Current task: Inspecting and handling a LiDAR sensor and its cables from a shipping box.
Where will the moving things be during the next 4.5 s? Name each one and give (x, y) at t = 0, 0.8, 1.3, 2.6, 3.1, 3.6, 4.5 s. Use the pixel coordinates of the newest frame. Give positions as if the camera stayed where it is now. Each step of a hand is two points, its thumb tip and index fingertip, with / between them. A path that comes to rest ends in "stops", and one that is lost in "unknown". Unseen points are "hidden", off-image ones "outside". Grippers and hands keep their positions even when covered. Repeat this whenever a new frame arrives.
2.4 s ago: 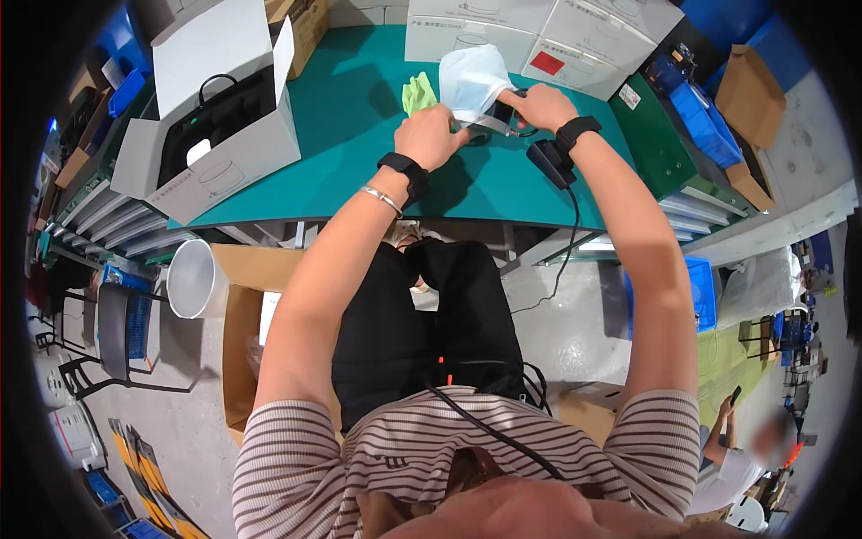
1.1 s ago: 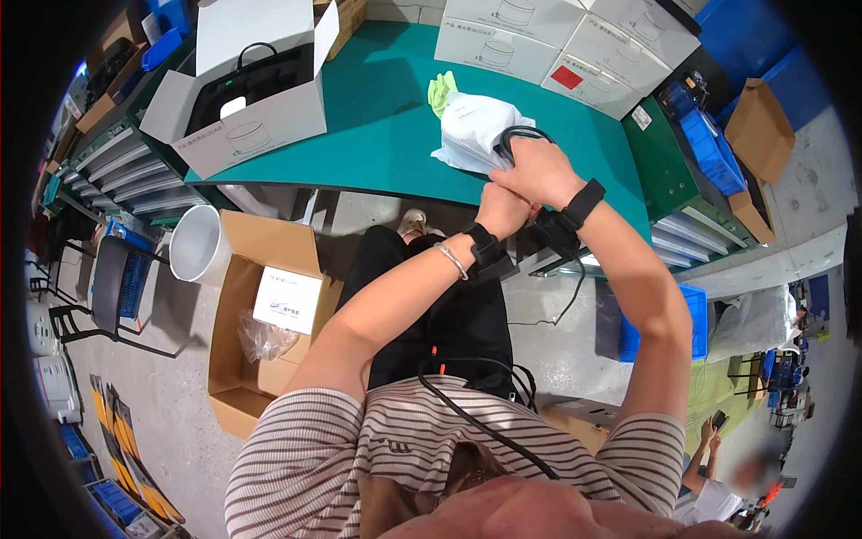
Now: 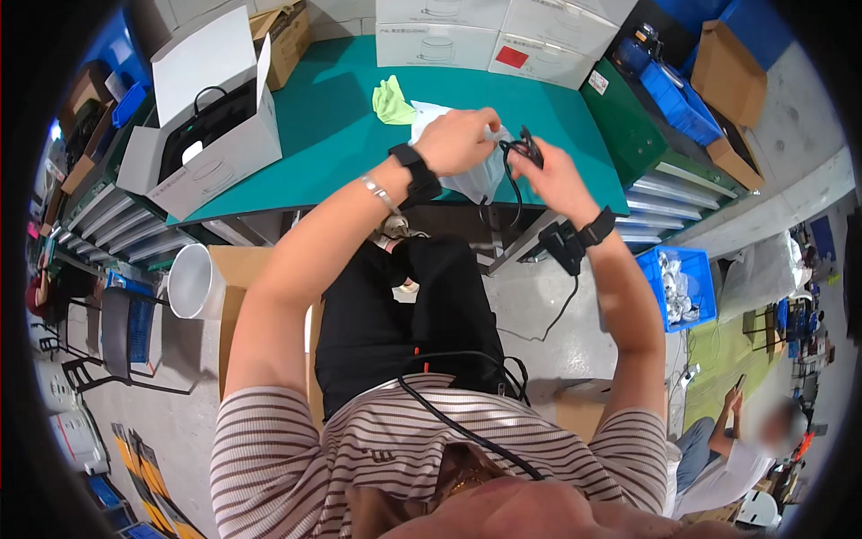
LiDAR sensor in white bag: (461, 156) (457, 150) (457, 150) (457, 150) (457, 150) (469, 154) (423, 89)
coiled black sensor cable: (523, 152) (539, 189) (535, 204) (531, 192) (531, 153) (515, 150) outside
left hand: (489, 143)/(492, 130) (509, 249)/(510, 241) (487, 242)/(476, 236) (500, 224)/(515, 214) (404, 114)/(402, 111) (455, 143)/(439, 138) (397, 97)/(439, 90)
right hand: (512, 156)/(516, 162) (524, 198)/(523, 177) (532, 206)/(532, 211) (509, 221)/(523, 201) (514, 152)/(513, 158) (490, 143)/(485, 144) (443, 1)/(451, 6)

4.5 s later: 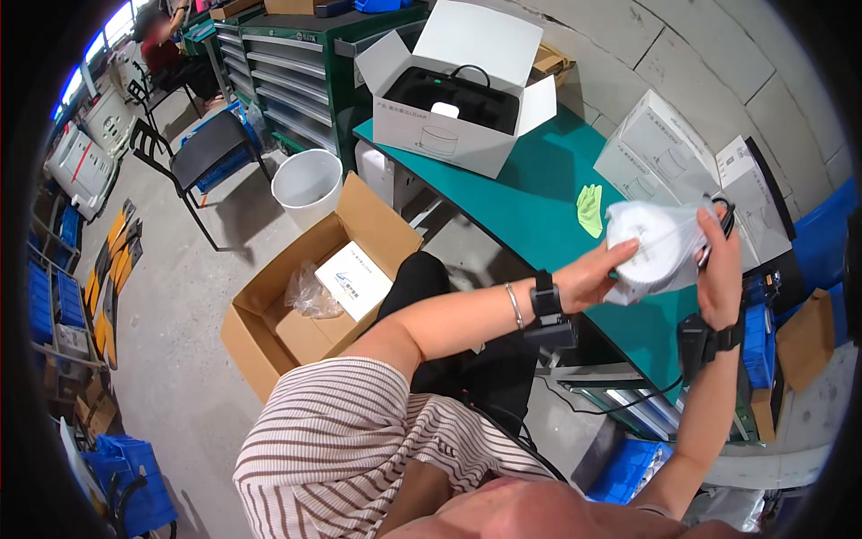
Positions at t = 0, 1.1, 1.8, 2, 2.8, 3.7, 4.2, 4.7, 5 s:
LiDAR sensor in white bag: (652, 248) (442, 82) (433, 102) (433, 103) hidden hidden hidden hidden hidden
coiled black sensor cable: (721, 222) (498, 67) (483, 104) (481, 104) (474, 110) stops
left hand: (634, 238)/(649, 247) (434, 59)/(426, 80) (423, 107)/(412, 93) (438, 96)/(434, 83) (460, 117)/(469, 106) (455, 141)/(460, 120) (452, 137)/(463, 111) (452, 139)/(465, 113) (446, 138)/(465, 119)
right hand: (704, 207)/(704, 212) (476, 81)/(480, 88) (451, 131)/(468, 121) (457, 143)/(467, 127) (476, 141)/(491, 109) (486, 146)/(484, 118) (481, 144)/(475, 144) (470, 142)/(472, 143) (473, 144)/(472, 145)

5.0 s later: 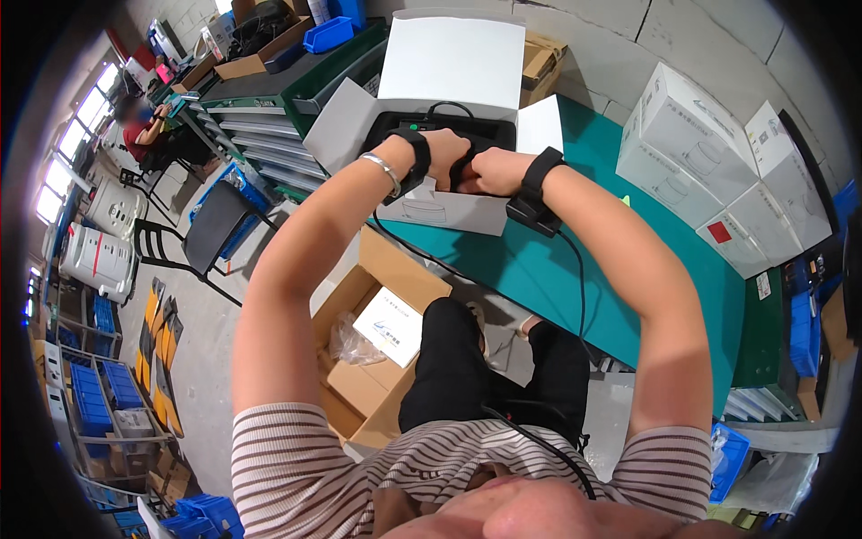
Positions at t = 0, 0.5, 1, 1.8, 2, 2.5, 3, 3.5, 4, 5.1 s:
coiled black sensor cable: (463, 166) (460, 176) (566, 250) (566, 250) (566, 250) (566, 250) (566, 250) (566, 250) (566, 250) hidden
white LiDAR product box: (442, 172) (442, 172) (444, 161) (511, 211) (519, 215) (519, 224) stops
black foam pad: (811, 162) (811, 162) (811, 162) (799, 146) hidden (579, 98) (559, 122) (550, 147) (560, 138) (504, 198)
left hand: (441, 190)/(457, 158) (438, 192)/(452, 176) (431, 217)/(436, 192) (517, 275)/(512, 273) (534, 277)/(531, 274) (539, 240)/(542, 215) (517, 167)/(547, 162) (474, 164)/(494, 155) (507, 164)/(516, 153) (505, 307)/(521, 269)
right hand: (472, 189)/(472, 188) (467, 184)/(469, 177) (696, 248)/(705, 232) (820, 194)/(821, 184) unknown

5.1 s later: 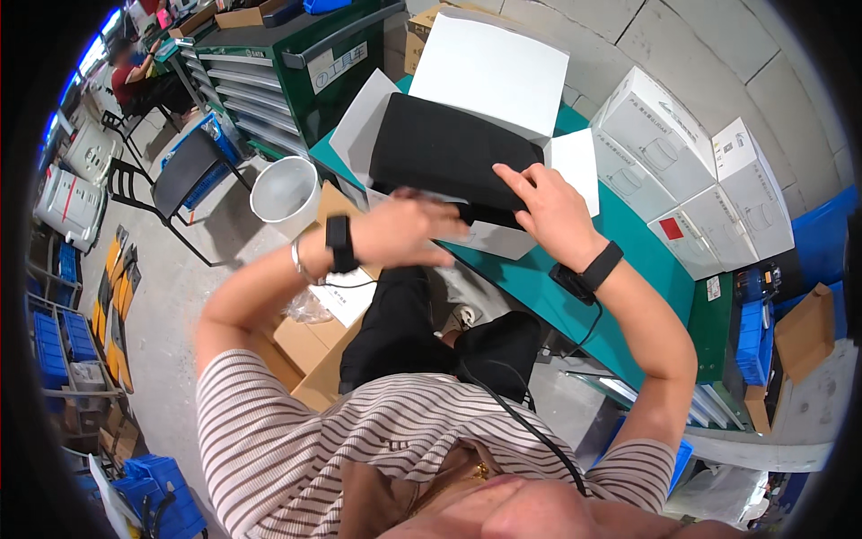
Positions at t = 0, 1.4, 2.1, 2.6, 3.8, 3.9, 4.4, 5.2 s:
white LiDAR product box: (458, 185) (458, 185) (458, 185) (458, 185) (469, 177) (475, 176) (471, 177) (461, 174)
black foam pad: (455, 155) (467, 157) (468, 164) (469, 174) (472, 163) (472, 163) (472, 163) hidden
left hand: (443, 254)/(463, 221) (412, 197)/(426, 164) (450, 188)/(455, 143) (457, 174)/(459, 123) (439, 193)/(438, 156) (444, 197)/(443, 157) (444, 205)/(453, 166) (447, 247)/(452, 233)
right hand: (526, 213)/(503, 167) (515, 221)/(500, 191) (472, 188)/(481, 136) (534, 161)/(538, 122) (496, 191)/(495, 157) (520, 178)/(514, 150) (532, 150)/(573, 101) (562, 245)/(534, 203)

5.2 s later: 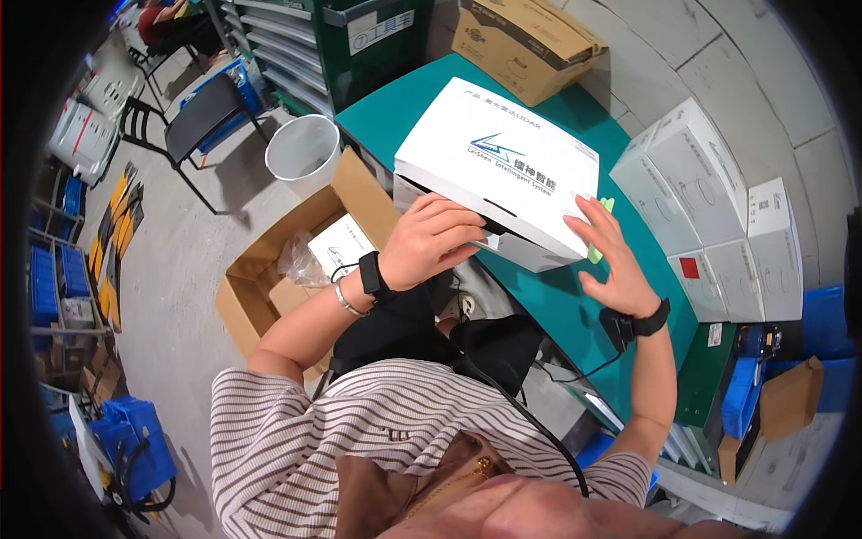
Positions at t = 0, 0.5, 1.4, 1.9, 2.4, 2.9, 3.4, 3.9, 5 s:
white LiDAR product box: (498, 172) (498, 171) (496, 169) (501, 171) (495, 172) (500, 172) (486, 187) (451, 205) (301, 258)
left hand: (470, 248)/(479, 236) (471, 249)/(480, 241) (439, 218)/(445, 178) (483, 239)/(499, 217) (493, 232)/(504, 221) (443, 201)/(437, 178) (433, 239)/(417, 221) (413, 260)/(405, 218) (297, 295)/(309, 289)
right hand: (587, 268)/(569, 221) (555, 244)/(548, 211) (540, 258)/(537, 222) (535, 253)/(538, 222) (546, 251)/(549, 223) (576, 240)/(591, 206) (567, 194)/(584, 172) (526, 272)/(562, 227) (335, 269)/(345, 235)

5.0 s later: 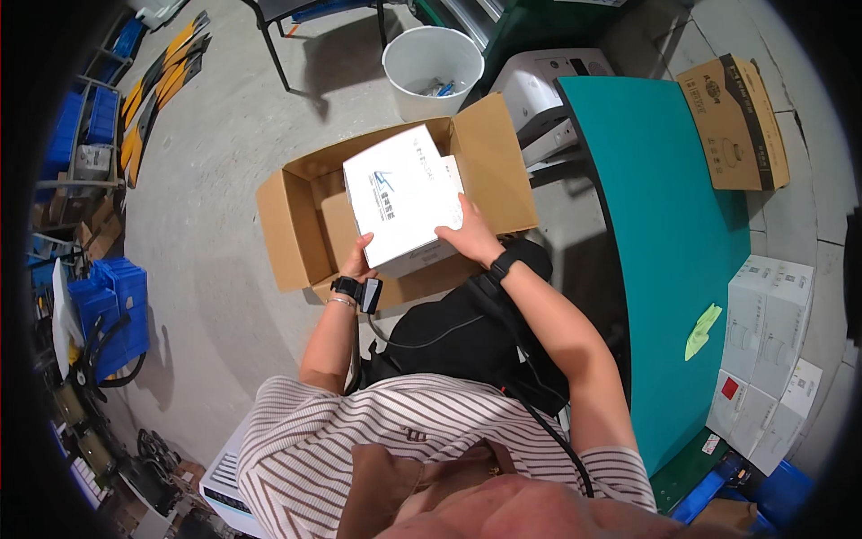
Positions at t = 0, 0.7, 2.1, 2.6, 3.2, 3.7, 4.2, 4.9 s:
white LiDAR product box: (400, 199) (429, 187) (445, 196) stops
light green cloth: (702, 331) (702, 331) (702, 331) (702, 331) (687, 314) (696, 195) stops
left hand: (370, 233)/(383, 227) (402, 220)/(397, 214) (490, 209)/(497, 207) (633, 377)/(641, 378) (673, 318)/(678, 317) (695, 204)/(682, 174) (699, 222)/(692, 205) (694, 219)/(692, 205)
right hand: (437, 230)/(459, 193) (446, 226)/(460, 217) (550, 275)/(557, 262) (583, 407)/(579, 408) (649, 467)/(652, 455) (772, 344)/(784, 344) (771, 343)/(786, 341) (770, 351)/(786, 347)

